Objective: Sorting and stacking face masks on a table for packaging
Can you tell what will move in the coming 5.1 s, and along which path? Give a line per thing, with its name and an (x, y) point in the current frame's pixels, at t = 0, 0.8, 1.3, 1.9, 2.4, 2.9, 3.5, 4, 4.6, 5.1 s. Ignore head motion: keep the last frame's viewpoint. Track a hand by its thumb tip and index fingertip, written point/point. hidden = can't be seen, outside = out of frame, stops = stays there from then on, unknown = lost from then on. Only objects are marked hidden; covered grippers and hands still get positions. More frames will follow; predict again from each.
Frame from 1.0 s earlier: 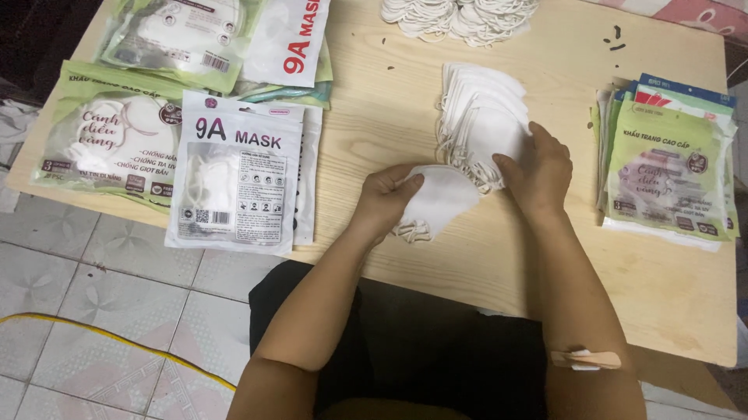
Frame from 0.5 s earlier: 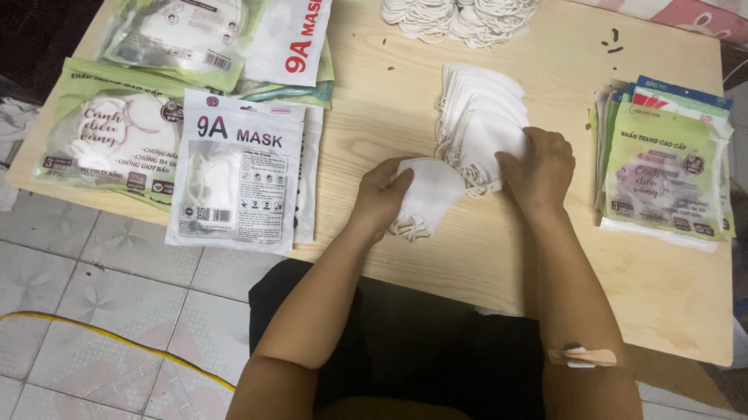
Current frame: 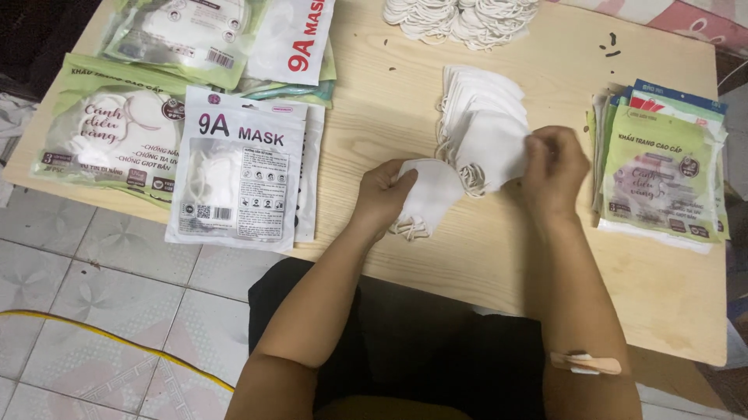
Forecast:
white folded face mask: (492, 149) (444, 191) (460, 176) (443, 203) (443, 200) (438, 193) hidden hidden hidden hidden
white folded face mask: hidden (496, 133) (496, 133) (496, 133) (497, 144) (514, 137) (446, 188) (478, 167) (446, 196) (441, 192)
white folded face mask: hidden hidden hidden hidden hidden hidden (492, 132) (492, 132) (492, 132) (494, 147)
right hand: (535, 137)/(538, 137) (470, 173)/(471, 168) (503, 156)/(504, 149) (462, 181)/(462, 175) (506, 160)/(537, 133) (548, 139)/(564, 134) (473, 178)/(477, 168) (514, 156)/(514, 154) (499, 156)/(501, 155) (524, 145)/(530, 143)

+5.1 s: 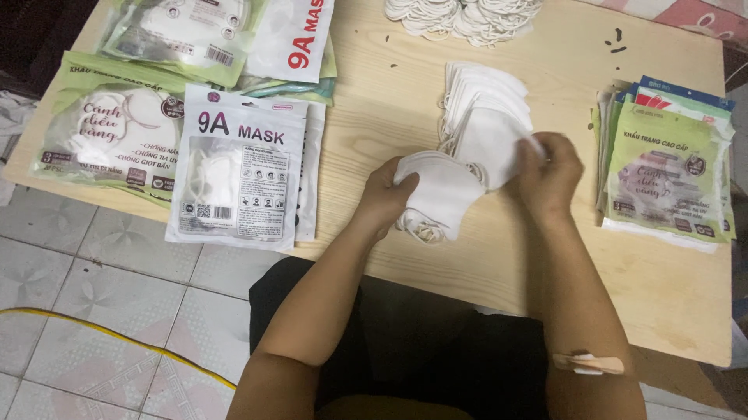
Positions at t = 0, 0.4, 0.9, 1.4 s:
white folded face mask: (496, 145) (471, 175) (440, 190) (443, 193)
right hand: (527, 142)/(532, 140) (498, 159)/(502, 159) (484, 157)/(483, 154) (495, 158)/(528, 130)

